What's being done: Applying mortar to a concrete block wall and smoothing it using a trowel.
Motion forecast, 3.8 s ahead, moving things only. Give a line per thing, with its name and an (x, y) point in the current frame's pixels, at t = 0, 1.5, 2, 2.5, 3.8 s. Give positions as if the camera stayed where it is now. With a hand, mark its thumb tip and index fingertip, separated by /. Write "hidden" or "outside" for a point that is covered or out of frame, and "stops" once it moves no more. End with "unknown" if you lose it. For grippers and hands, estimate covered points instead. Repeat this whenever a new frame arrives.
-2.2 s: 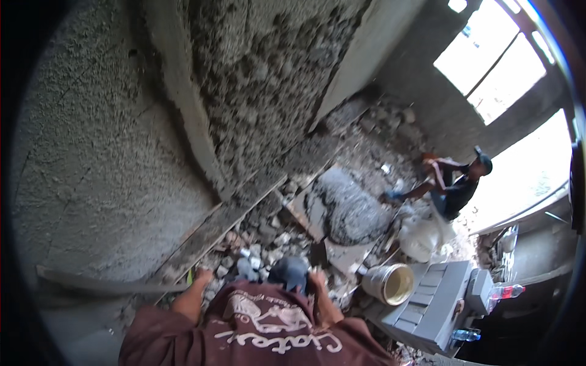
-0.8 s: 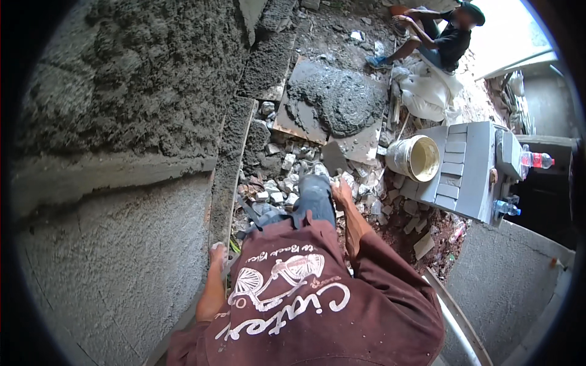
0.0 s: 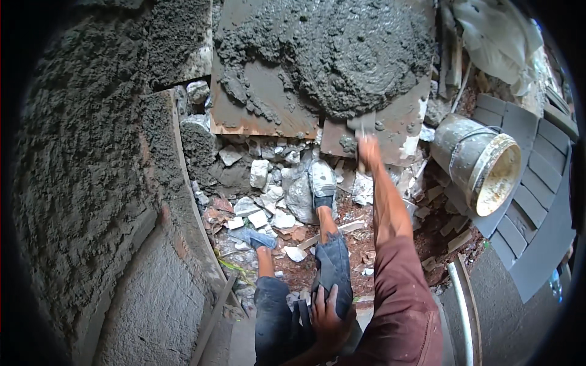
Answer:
steel trowel with wooden handle: (363, 131) hidden hidden (277, 285) (304, 109)

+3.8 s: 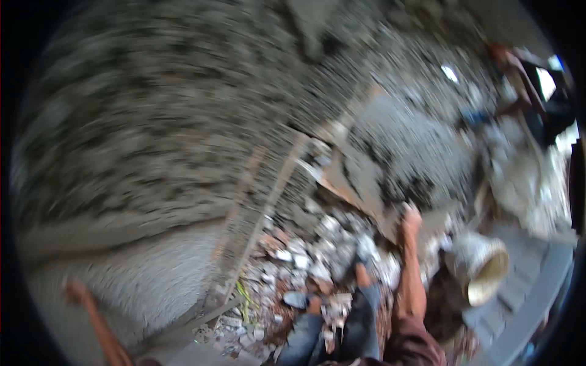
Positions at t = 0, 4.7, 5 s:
steel trowel with wooden handle: (406, 201) (100, 248) (145, 267)
right hand: (401, 208)/(404, 205) (109, 266)/(115, 262) (148, 280)/(154, 280)

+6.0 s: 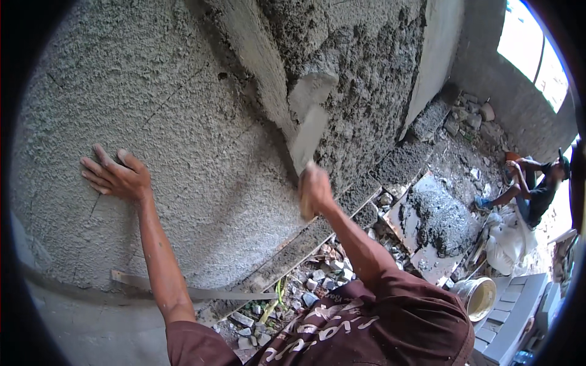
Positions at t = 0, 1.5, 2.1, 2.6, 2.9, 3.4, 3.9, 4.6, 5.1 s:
steel trowel with wooden handle: (307, 151) (343, 199) (377, 237) (417, 304) (416, 290) (444, 258) (464, 260) (531, 203) (315, 228)
left hand: (122, 148)/(98, 141) (120, 144)/(95, 138) (115, 140)/(98, 136) (207, 172)/(184, 167) (272, 248)/(256, 247) (320, 285)/(315, 287) (325, 225)/(320, 219) (96, 176)/(76, 170) (93, 176)/(84, 178)
right hand: (311, 159)/(303, 175) (334, 220)/(335, 222) (371, 254)/(372, 254) (409, 305)/(407, 308) (412, 291)/(412, 295) (442, 257)/(440, 260) (460, 259)/(456, 256) (504, 171)/(509, 187) (306, 251)/(314, 247)

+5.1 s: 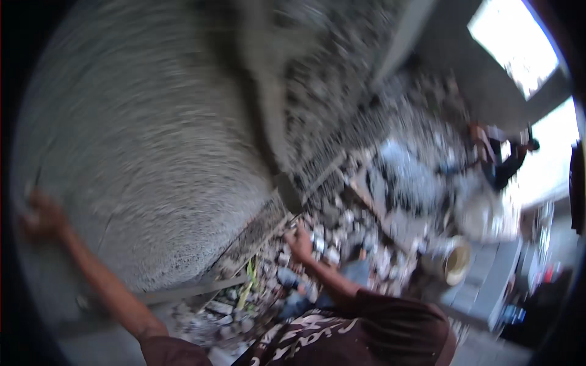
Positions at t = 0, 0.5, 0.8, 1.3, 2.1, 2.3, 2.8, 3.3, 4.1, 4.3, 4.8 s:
steel trowel with wooden handle: (291, 203) (400, 261) (406, 225) (416, 211) (514, 219) (538, 181) (342, 199) (325, 107) outside hidden (220, 71)
right hand: (285, 231)/(293, 225) (397, 263)/(395, 268) (404, 225)/(403, 229) (413, 212)/(412, 213) (507, 206)/(508, 202) (521, 142)/(522, 153) (325, 213)/(329, 211) (309, 113)/(304, 116) unknown

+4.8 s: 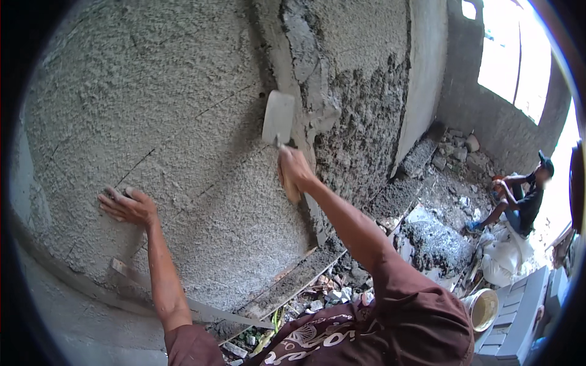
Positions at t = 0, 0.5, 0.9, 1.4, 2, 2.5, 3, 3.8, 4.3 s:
steel trowel with wooden handle: (278, 131) (291, 143) (279, 174) (412, 284) (446, 294) (443, 268) (484, 266) (341, 189) (424, 306)
right hand: (291, 136)/(287, 150) (299, 152)/(293, 166) (287, 188)/(285, 201) (403, 291)/(401, 296) (443, 294)/(441, 296) (441, 269)/(439, 271) (476, 266)/(474, 266) (330, 212)/(335, 208) (419, 307)/(418, 312)

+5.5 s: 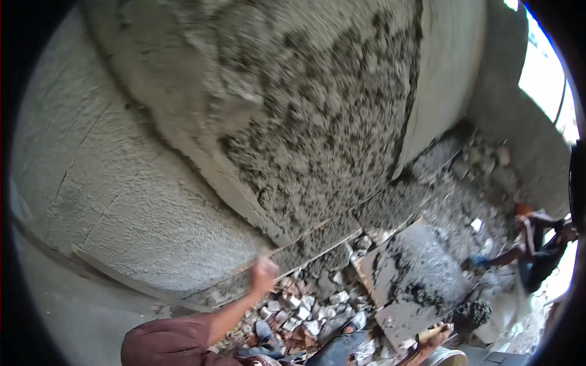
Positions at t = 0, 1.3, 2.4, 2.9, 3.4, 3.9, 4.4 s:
steel trowel with wooden handle: (458, 322) (373, 316) (437, 294) hidden (273, 251) (368, 316) (405, 285)
left hand: (273, 265)/(271, 258) (293, 312)/(287, 308) (315, 290)/(311, 275) (71, 176)/(59, 172) (75, 171)/(63, 167) unknown
right hand: (441, 324)/(439, 322) (364, 316)/(358, 318) (434, 291)/(429, 291) (560, 269)/(557, 278) (266, 271)/(278, 266) (365, 317)/(362, 320) (399, 284)/(398, 287)

